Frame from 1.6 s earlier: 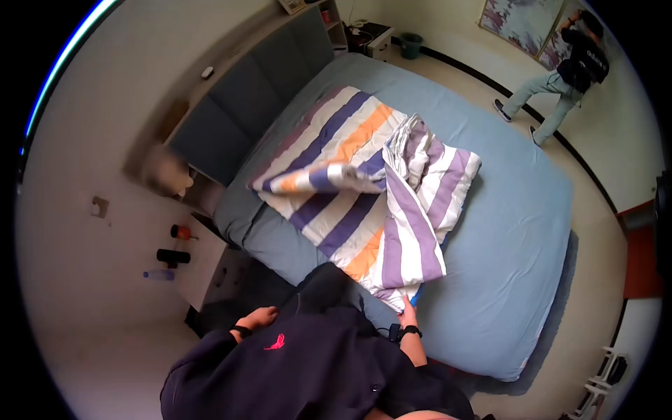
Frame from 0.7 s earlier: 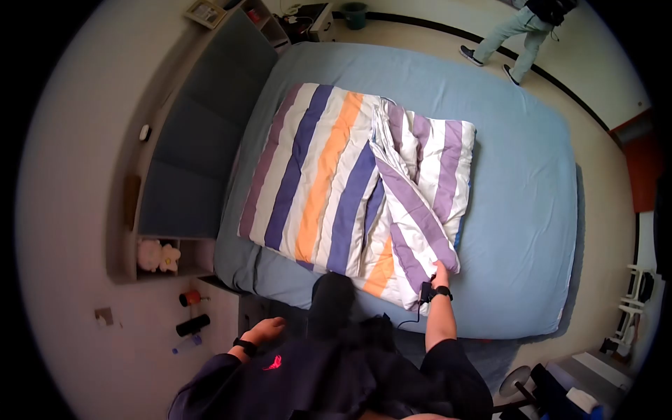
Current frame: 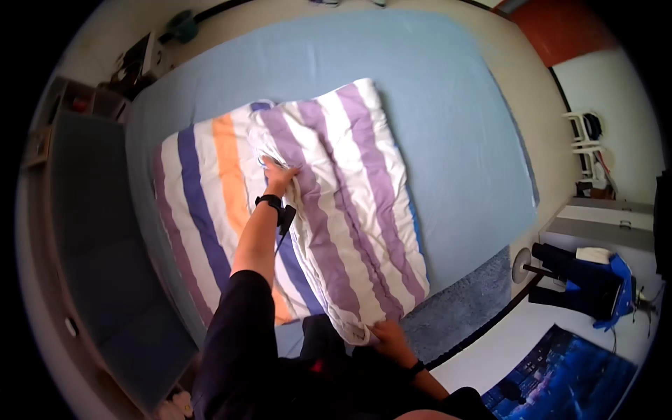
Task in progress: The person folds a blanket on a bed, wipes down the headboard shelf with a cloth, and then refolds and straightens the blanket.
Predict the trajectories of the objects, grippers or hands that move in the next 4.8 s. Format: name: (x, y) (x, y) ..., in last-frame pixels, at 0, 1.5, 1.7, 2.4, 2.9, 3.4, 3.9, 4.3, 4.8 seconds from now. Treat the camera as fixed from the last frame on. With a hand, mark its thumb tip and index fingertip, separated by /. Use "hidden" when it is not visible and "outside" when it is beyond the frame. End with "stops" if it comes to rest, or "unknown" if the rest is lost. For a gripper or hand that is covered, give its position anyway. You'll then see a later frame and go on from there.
striped blanket: (299, 215) (275, 222) (283, 223) (234, 230) (191, 274) (190, 271) (191, 262) (207, 254) (216, 244)
left hand: (299, 162)/(263, 154) (298, 380)/(299, 376) (307, 396)/(307, 390) outside (243, 405)/(243, 398) (215, 363)/(212, 357) (201, 351)/(203, 347) (217, 360)/(216, 349) (217, 334)/(220, 336)
right hand: (373, 338)/(362, 323) (382, 294)/(396, 278) (401, 292)/(412, 278) (213, 305)/(211, 287) (231, 382)/(227, 377) (332, 366)/(335, 349) (263, 329)/(251, 318) (320, 326)/(315, 314) (295, 312)/(317, 302)

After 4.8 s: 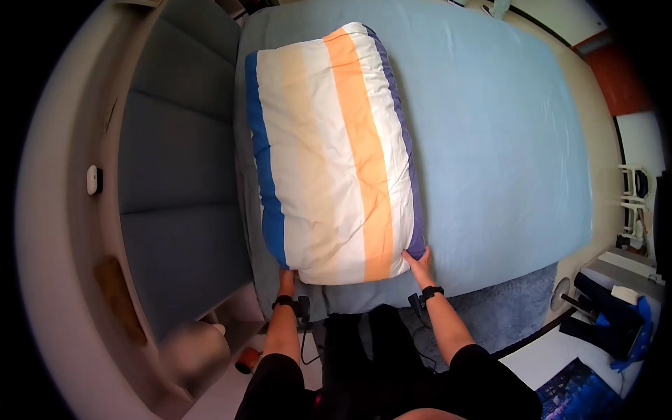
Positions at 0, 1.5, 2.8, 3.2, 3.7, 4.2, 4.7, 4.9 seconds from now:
striped blanket: (334, 157) (350, 214) (367, 241) (370, 235) (367, 246) (367, 242) (363, 73) (392, 74)
left hand: (293, 261)/(295, 265) (309, 313)/(288, 307) (300, 311)/(318, 299) (322, 298)/(328, 288) (276, 314)/(276, 304) (303, 336)/(313, 340) (51, 167)/(70, 97) (90, 338)/(68, 243)
right hand: (403, 251)/(422, 248) (422, 317)/(444, 292) (450, 351)/(431, 338) (468, 381)/(443, 349) (465, 337)/(453, 333) (445, 337)/(434, 332) (654, 171)/(632, 164) (643, 270)/(631, 249)

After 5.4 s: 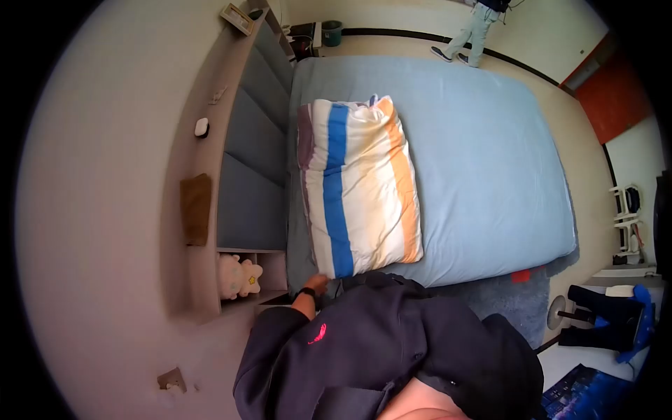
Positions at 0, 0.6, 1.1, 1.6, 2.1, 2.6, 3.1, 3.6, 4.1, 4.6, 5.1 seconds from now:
striped blanket: (360, 186) (352, 178) (352, 177) (382, 180) (397, 186) (383, 181) (344, 162) (350, 171) (349, 176) (351, 172) (355, 173)
left hand: (326, 281)/(325, 283) (331, 253)/(319, 246) (348, 276)/(345, 256) (337, 304)/(335, 308) (342, 308)/(338, 318) (336, 328)/(334, 334) (322, 314)/(322, 316) (325, 232)/(321, 229) (300, 262)/(308, 263) (318, 238)/(314, 244) (322, 242)/(325, 247)
right hand: (438, 311)/(440, 309) (411, 260)/(409, 253) (336, 247)/(347, 239) (473, 184)/(472, 180) (488, 231)/(493, 229) (459, 160)/(458, 162) (313, 239)/(309, 217) (440, 269)/(440, 271) (411, 278)/(411, 275) (394, 253)/(412, 229) (405, 246)/(414, 237)

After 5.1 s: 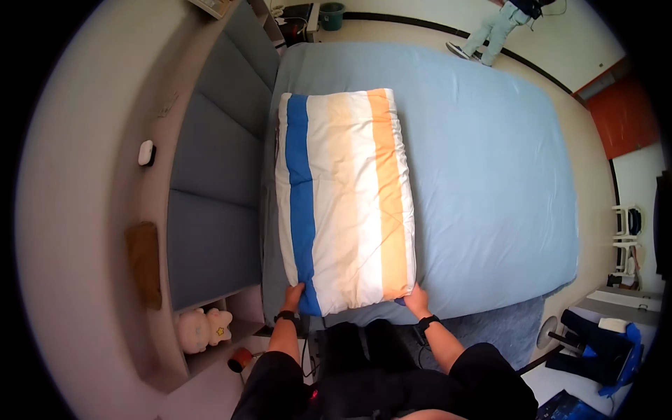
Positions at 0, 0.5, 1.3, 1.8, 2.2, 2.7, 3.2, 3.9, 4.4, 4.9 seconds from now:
striped blanket: (345, 202) (344, 194) (341, 166) (327, 218) (331, 199) stops
brown cloth: (144, 264) (144, 264) (144, 264) (144, 264) (145, 261) (236, 328) (261, 399) (148, 369) (164, 371) (207, 376)
left hand: (303, 283)/(306, 286) (300, 284)/(294, 278) (227, 204)/(229, 193) (278, 319)/(271, 306) (159, 296)/(152, 293) (219, 356)/(228, 350) outside (150, 397)/(143, 389) (157, 397)/(146, 389) (200, 400)/(191, 395)
right hand: (399, 295)/(411, 282) (401, 289)/(408, 280) (438, 192)/(436, 167) (416, 345)/(414, 332) (436, 322)/(435, 313) (382, 330)/(376, 321) (276, 395)/(271, 390) (153, 404)/(138, 378) (166, 376)/(157, 362) (186, 368)/(175, 353)

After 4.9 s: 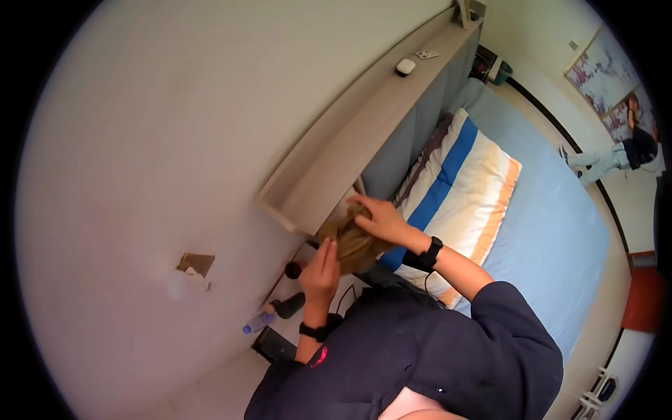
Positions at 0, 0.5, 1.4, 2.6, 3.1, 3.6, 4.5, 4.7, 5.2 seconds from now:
brown cloth: (352, 240) (344, 166) (358, 149) (415, 213) (419, 242) (410, 260) (414, 237) (424, 235) (408, 234)
left hand: (329, 256)/(333, 244) (344, 199)/(323, 179) (363, 176)/(338, 150) (402, 192)/(416, 187) (439, 232)/(418, 201) (403, 272)/(377, 261) (369, 282)/(355, 277) (384, 292)/(375, 287) (358, 280)/(351, 273)
right hand: (357, 217)/(352, 199) (327, 182)/(332, 154) (341, 140)/(358, 115) (459, 213)/(447, 218) (448, 245)/(432, 239) (449, 213)/(444, 208) (459, 176)/(455, 171) (457, 176)/(452, 174) (470, 202)/(460, 194)

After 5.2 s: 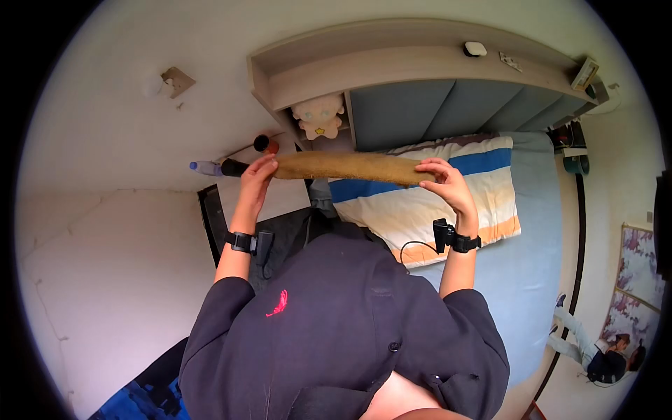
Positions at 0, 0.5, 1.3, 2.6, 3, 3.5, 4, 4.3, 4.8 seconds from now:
brown cloth: (350, 167) (353, 150) (395, 62) (302, 94) (241, 55) (260, 50) (314, 40) (260, 58) (279, 64)
left hand: (274, 164)/(277, 157) (268, 133)/(267, 122) (378, 83)/(367, 61) (270, 128)/(279, 109) (232, 76)/(235, 60) (273, 64)/(280, 47) (269, 70)/(276, 57) (260, 84)/(254, 66) (257, 78)/(250, 59)
right hand: (422, 184)/(419, 168) (440, 132)/(438, 126) (401, 65)/(427, 50) (307, 93)/(314, 86) (250, 62)/(242, 51) (293, 47)/(287, 36) (330, 39)/(329, 26) (264, 70)/(259, 59) (266, 75)/(263, 64)

